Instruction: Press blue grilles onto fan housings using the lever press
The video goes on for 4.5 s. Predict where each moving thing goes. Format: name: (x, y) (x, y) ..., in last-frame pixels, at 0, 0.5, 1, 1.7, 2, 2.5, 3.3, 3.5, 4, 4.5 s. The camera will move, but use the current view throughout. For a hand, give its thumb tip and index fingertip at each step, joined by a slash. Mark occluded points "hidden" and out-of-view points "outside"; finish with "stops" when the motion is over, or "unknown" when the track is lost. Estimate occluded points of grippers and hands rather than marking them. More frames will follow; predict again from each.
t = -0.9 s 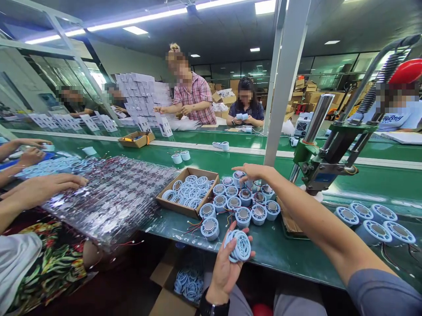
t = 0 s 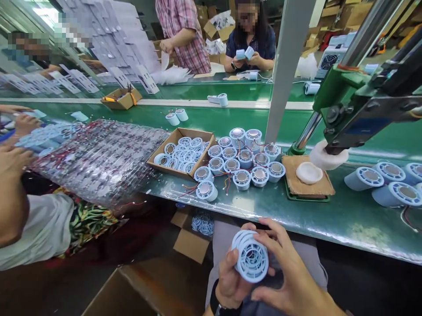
stack of blue grilles: (250, 256) (248, 257) (229, 265) (220, 260) (213, 260) (191, 270) (186, 275) (133, 281) (148, 287) (201, 274)
round blue grille: hidden hidden hidden (256, 270) (264, 238) (218, 270) (212, 271) (217, 261) hidden hidden
left hand: (238, 249)/(252, 219) (235, 255)/(250, 218) (220, 286)/(231, 240) (212, 280)/(223, 236) (196, 262)/(212, 233) (175, 272)/(191, 242) (170, 281)/(187, 245) (106, 301)/(134, 258) (130, 297)/(147, 260) (183, 290)/(199, 235)
right hand: (250, 291)/(252, 238) (248, 279)/(251, 244) (236, 282)/(235, 251) (250, 297)/(249, 243) (256, 256)/(261, 220) (217, 281)/(208, 248) (212, 283)/(200, 249) (215, 278)/(201, 250) (191, 242)/(187, 225) (208, 290)/(208, 236)

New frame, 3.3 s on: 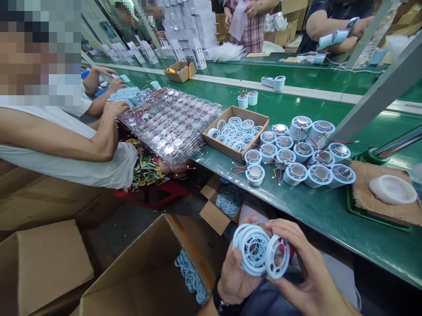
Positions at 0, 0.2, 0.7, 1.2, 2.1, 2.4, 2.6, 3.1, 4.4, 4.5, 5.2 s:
stack of blue grilles: (251, 248) (200, 234) (213, 244) (266, 254) (272, 255) (273, 255) (273, 256) (277, 259) (277, 252) (276, 249) (269, 241)
round blue grille: (278, 256) (270, 246) hidden hidden hidden hidden hidden hidden hidden hidden hidden
round blue grille: hidden hidden hidden hidden hidden hidden hidden hidden (284, 255) (285, 252) (285, 194)
left hand: (237, 248)/(249, 221) (184, 241)/(199, 214) (201, 246)/(211, 221) (254, 262)/(260, 217) (264, 265)/(272, 220) (260, 265)/(268, 220) (258, 264)/(267, 224) (261, 267)/(268, 219) (259, 249)/(261, 214) (255, 240)/(258, 212) (258, 233)/(267, 215)
right hand: (271, 266)/(270, 231) (263, 260)/(258, 230) (236, 218)/(232, 202) (270, 271)/(273, 221) (274, 273)/(277, 226) (275, 273)/(281, 226) (292, 271)/(285, 227) (288, 276)/(296, 229) (285, 298)/(280, 234) (284, 282)/(285, 230) (287, 201)/(291, 187)

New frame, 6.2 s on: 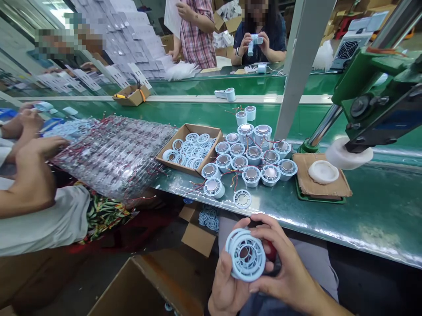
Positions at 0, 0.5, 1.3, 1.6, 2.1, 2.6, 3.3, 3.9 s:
stack of blue grilles: (245, 255) (247, 258) (248, 256) (245, 252) (244, 254) (235, 254) (221, 245) (236, 253)
round blue grille: hidden hidden hidden hidden hidden (244, 254) (234, 184) (234, 184)
left hand: (223, 252)/(244, 224) (227, 261)/(243, 228) (232, 249)/(246, 230) (230, 244)/(248, 223) (225, 245)/(243, 230) (225, 249)/(234, 227) (214, 238)/(220, 220) (224, 248)/(237, 217)
right hand: (247, 294)/(249, 237) (259, 304)/(250, 242) (261, 240)/(252, 242) (248, 280)/(242, 235) (248, 279)/(241, 241) (239, 272)/(239, 235) (244, 206)/(241, 205) (240, 281)/(238, 230)

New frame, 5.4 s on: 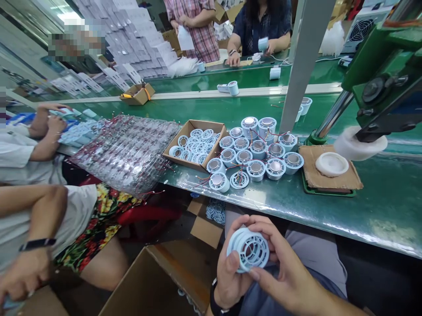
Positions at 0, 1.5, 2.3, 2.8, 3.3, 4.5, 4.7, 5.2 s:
stack of blue grilles: (248, 249) (229, 256) (224, 251) (246, 243) (248, 251) (254, 254) (253, 254) (252, 258)
left hand: (233, 251)/(243, 220) (211, 249)/(225, 227) (207, 235)/(224, 226) (225, 225)/(248, 217) (230, 233)/(249, 222) (234, 229)/(253, 221) (234, 229)/(253, 221) (230, 241)/(246, 220)
right hand: (253, 271)/(246, 234) (231, 277)/(221, 243) (230, 273)/(215, 235) (248, 257)/(236, 227) (251, 289)/(253, 221) (257, 298)/(258, 236) (256, 304)/(257, 237) (257, 302)/(257, 242)

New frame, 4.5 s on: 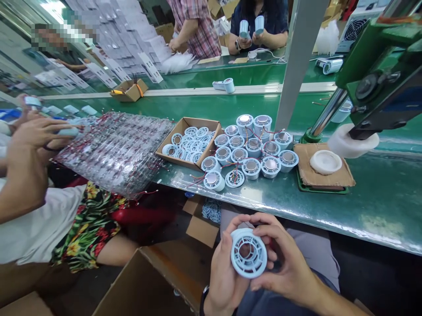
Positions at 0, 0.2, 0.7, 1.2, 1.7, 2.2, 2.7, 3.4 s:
stack of blue grilles: (248, 253) (247, 253) (246, 258) (243, 266) (242, 265) (245, 256) (247, 264) (249, 260)
left hand: (227, 229)/(248, 220) (227, 229)/(247, 220) (223, 241)/(241, 219) (220, 238)/(246, 219) (219, 239)/(242, 219) (226, 241)/(244, 224) (250, 263)/(251, 237) (250, 256)/(253, 235)
right hand: (250, 298)/(252, 235) (249, 304)/(251, 236) (250, 302)/(251, 241) (239, 315)/(244, 258) (238, 315)/(244, 257) (244, 293)/(246, 240) (265, 273)/(254, 257) (264, 261)/(255, 250)

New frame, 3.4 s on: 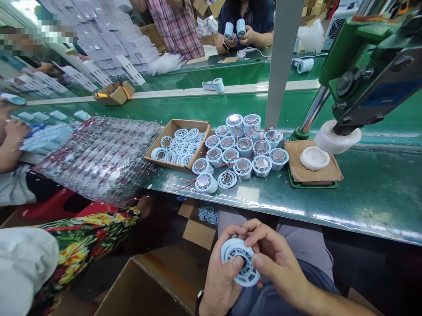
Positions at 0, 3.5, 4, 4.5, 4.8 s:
stack of blue grilles: (240, 262) (232, 244) (225, 250) (217, 256) (223, 236)
blue fan housing: hidden (244, 169) (207, 140) (208, 139) (209, 134)
blue fan housing: hidden (263, 168) (248, 154) (234, 142) (226, 135)
left hand: (241, 257)/(244, 236) (229, 231)/(237, 228) unknown
right hand: (254, 261)/(246, 251) (261, 183)/(243, 172) (209, 143)/(203, 130) (206, 142)/(199, 130) (209, 142)/(199, 129)

